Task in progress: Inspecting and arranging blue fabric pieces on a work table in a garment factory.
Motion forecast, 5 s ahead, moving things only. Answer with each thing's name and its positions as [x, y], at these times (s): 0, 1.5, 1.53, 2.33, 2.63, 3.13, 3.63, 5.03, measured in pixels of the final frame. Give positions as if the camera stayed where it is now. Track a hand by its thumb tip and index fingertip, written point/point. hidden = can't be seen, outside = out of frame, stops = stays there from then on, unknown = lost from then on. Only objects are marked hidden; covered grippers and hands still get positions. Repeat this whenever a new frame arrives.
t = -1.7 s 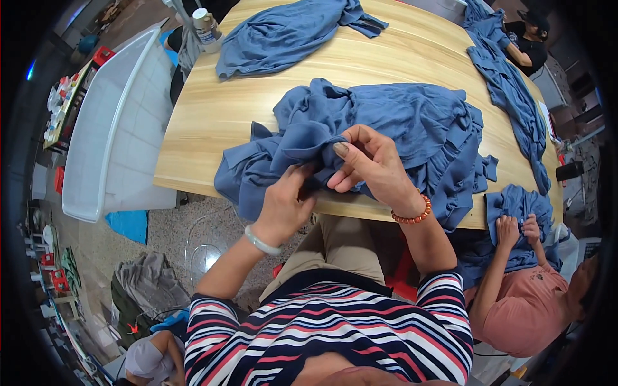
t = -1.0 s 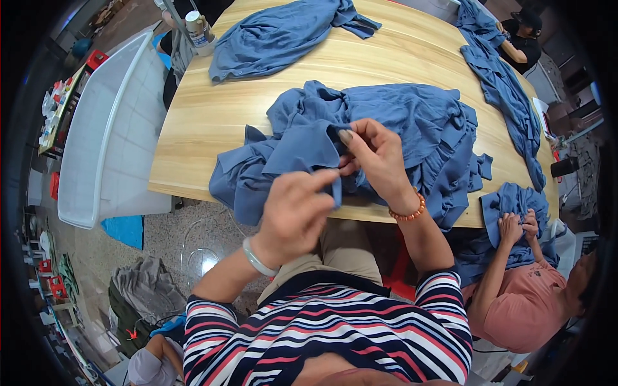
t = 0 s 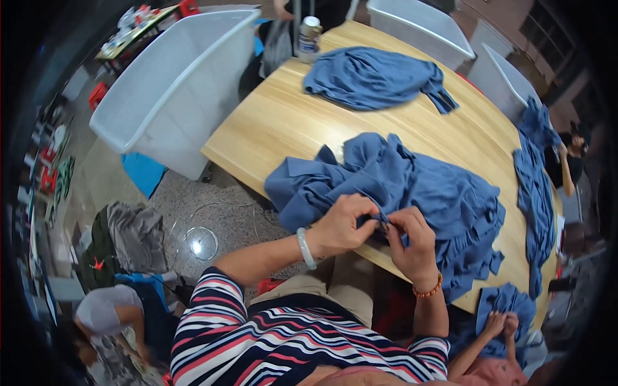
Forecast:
blue collared dress: [410, 193] [440, 201] [440, 201] [434, 203] [431, 199] [425, 189] [448, 103] [421, 117]
left hand: [373, 225]/[374, 217] [362, 225]/[361, 218] [362, 225]/[361, 218] [367, 227]/[376, 221] [362, 224]/[375, 219] [344, 172]/[342, 152] [331, 9]/[335, 2] [326, 200]/[334, 173]
right hand: [392, 225]/[392, 220] [370, 234]/[375, 227] [370, 234]/[376, 227] [386, 232]/[392, 225] [381, 240]/[385, 235] [438, 217]/[442, 190] [491, 70]/[506, 48] [424, 219]/[429, 215]

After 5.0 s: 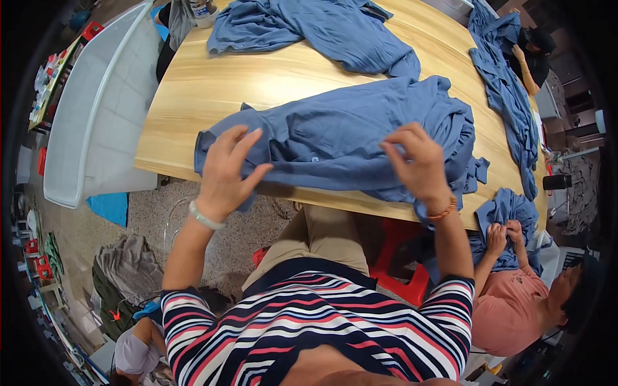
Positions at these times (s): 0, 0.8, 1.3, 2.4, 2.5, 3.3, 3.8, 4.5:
blue collared dress: [343, 137] [351, 129] [353, 127] [352, 127] [353, 128] [354, 125] [355, 126] [353, 131]
left hand: [263, 165]/[259, 132] [313, 154]/[324, 139] [311, 151]/[318, 146] [315, 172]/[320, 165] [312, 169]/[318, 162] [318, 185]/[317, 181] [318, 174]/[321, 167] [313, 175]/[312, 169]
right hand: [384, 149]/[389, 143] [329, 155]/[327, 147] [325, 158]/[324, 151] [335, 151]/[338, 150] [337, 150]/[340, 148] [341, 152]/[341, 145] [335, 164]/[332, 157] [334, 176]/[332, 166]

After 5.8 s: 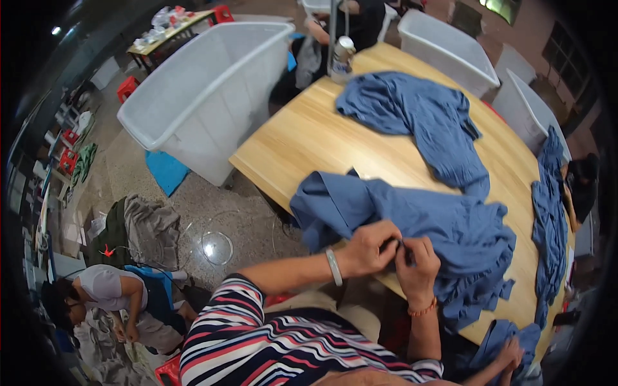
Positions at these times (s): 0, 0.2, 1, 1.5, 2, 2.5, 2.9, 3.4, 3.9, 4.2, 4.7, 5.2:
blue collared dress: [415, 222] [417, 222] [425, 219] [422, 219] [422, 218] [423, 219] [423, 220] [426, 219] [429, 224] [430, 225] [425, 219] [426, 221]
left hand: [392, 242]/[396, 236] [371, 221]/[383, 217] [365, 218]/[372, 213] [371, 240]/[378, 229] [360, 243]/[368, 239] [372, 243]/[376, 242] [370, 240]/[371, 241] [370, 237]/[369, 241] [367, 239]/[373, 234] [364, 241]/[383, 231] [371, 238]/[377, 231] [372, 240]/[380, 233]
right hand: [403, 247]/[406, 243] [395, 243]/[400, 242] [384, 232]/[384, 224] [401, 227]/[398, 227] [408, 224]/[407, 222] [389, 236]/[389, 229] [386, 243]/[388, 236] [380, 246]/[383, 236] [381, 244]/[386, 232] [382, 247]/[386, 237] [385, 246]/[389, 237] [388, 244]/[394, 238]

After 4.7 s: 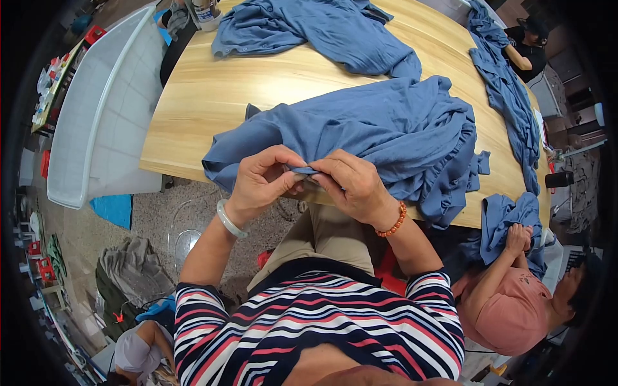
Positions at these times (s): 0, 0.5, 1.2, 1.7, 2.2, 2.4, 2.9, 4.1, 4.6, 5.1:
blue collared dress: [352, 127] [352, 129] [354, 122] [352, 128] [351, 128] [351, 129] [354, 127] [406, 140] [417, 146] [422, 152]
left hand: [298, 175]/[301, 163] [301, 176]/[303, 166] [264, 139]/[271, 132] [273, 151]/[275, 143] [258, 133]/[262, 124] [262, 138]/[267, 128] [264, 142]/[268, 134] [268, 156]/[275, 145] [282, 155]/[285, 153] [288, 156]/[287, 160]
right hand: [320, 176]/[317, 165] [321, 173]/[323, 164] [322, 148]/[331, 144] [292, 144]/[288, 135] [297, 142]/[295, 136] [283, 153]/[280, 130] [283, 140]/[284, 135] [314, 112]/[319, 114] [299, 151]/[307, 147] [306, 166]/[313, 161]

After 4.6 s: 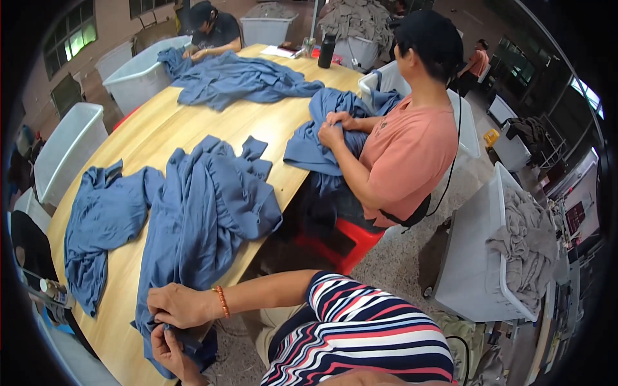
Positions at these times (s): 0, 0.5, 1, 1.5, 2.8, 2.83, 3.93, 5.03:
blue collared dress: [198, 222] [201, 220] [195, 223] [185, 236] [177, 261] [176, 262] [111, 216] [111, 216]
blue collared dress: hidden hidden hidden hidden hidden hidden [181, 284] [176, 258]
left hand: [165, 328]/[166, 325] [166, 326]/[169, 327] [168, 333]/[169, 339] [168, 340]/[163, 337] [178, 338]/[170, 328] [167, 339]/[160, 328] [145, 336]/[143, 334] [141, 323]/[127, 311]
right hand: [161, 319]/[161, 312] [171, 321]/[170, 315] [177, 333]/[171, 327] [175, 337]/[167, 333] [199, 307]/[166, 296] [201, 295]/[169, 283] [214, 254]/[195, 250] [163, 288]/[160, 286]

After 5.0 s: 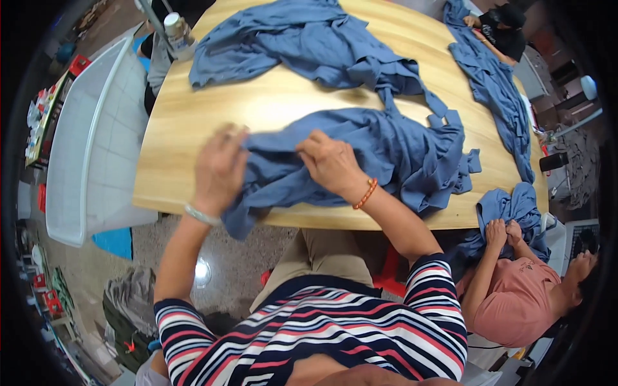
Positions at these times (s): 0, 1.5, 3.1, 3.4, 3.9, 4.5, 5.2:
blue collared dress: [352, 154] [344, 163] [385, 155] [385, 156] [372, 153] [347, 161] [342, 162]
left hand: [243, 151]/[246, 128] [302, 184]/[305, 175] [280, 183]/[284, 174] [282, 187]/[282, 180] [291, 181]/[291, 179] [302, 177]/[304, 170] [263, 171]/[266, 164]
right hand: [304, 153]/[302, 149] [308, 155]/[311, 151] [301, 187]/[300, 174] [298, 192]/[299, 182] [308, 179]/[310, 174] [318, 176]/[315, 171] [291, 173]/[291, 153]

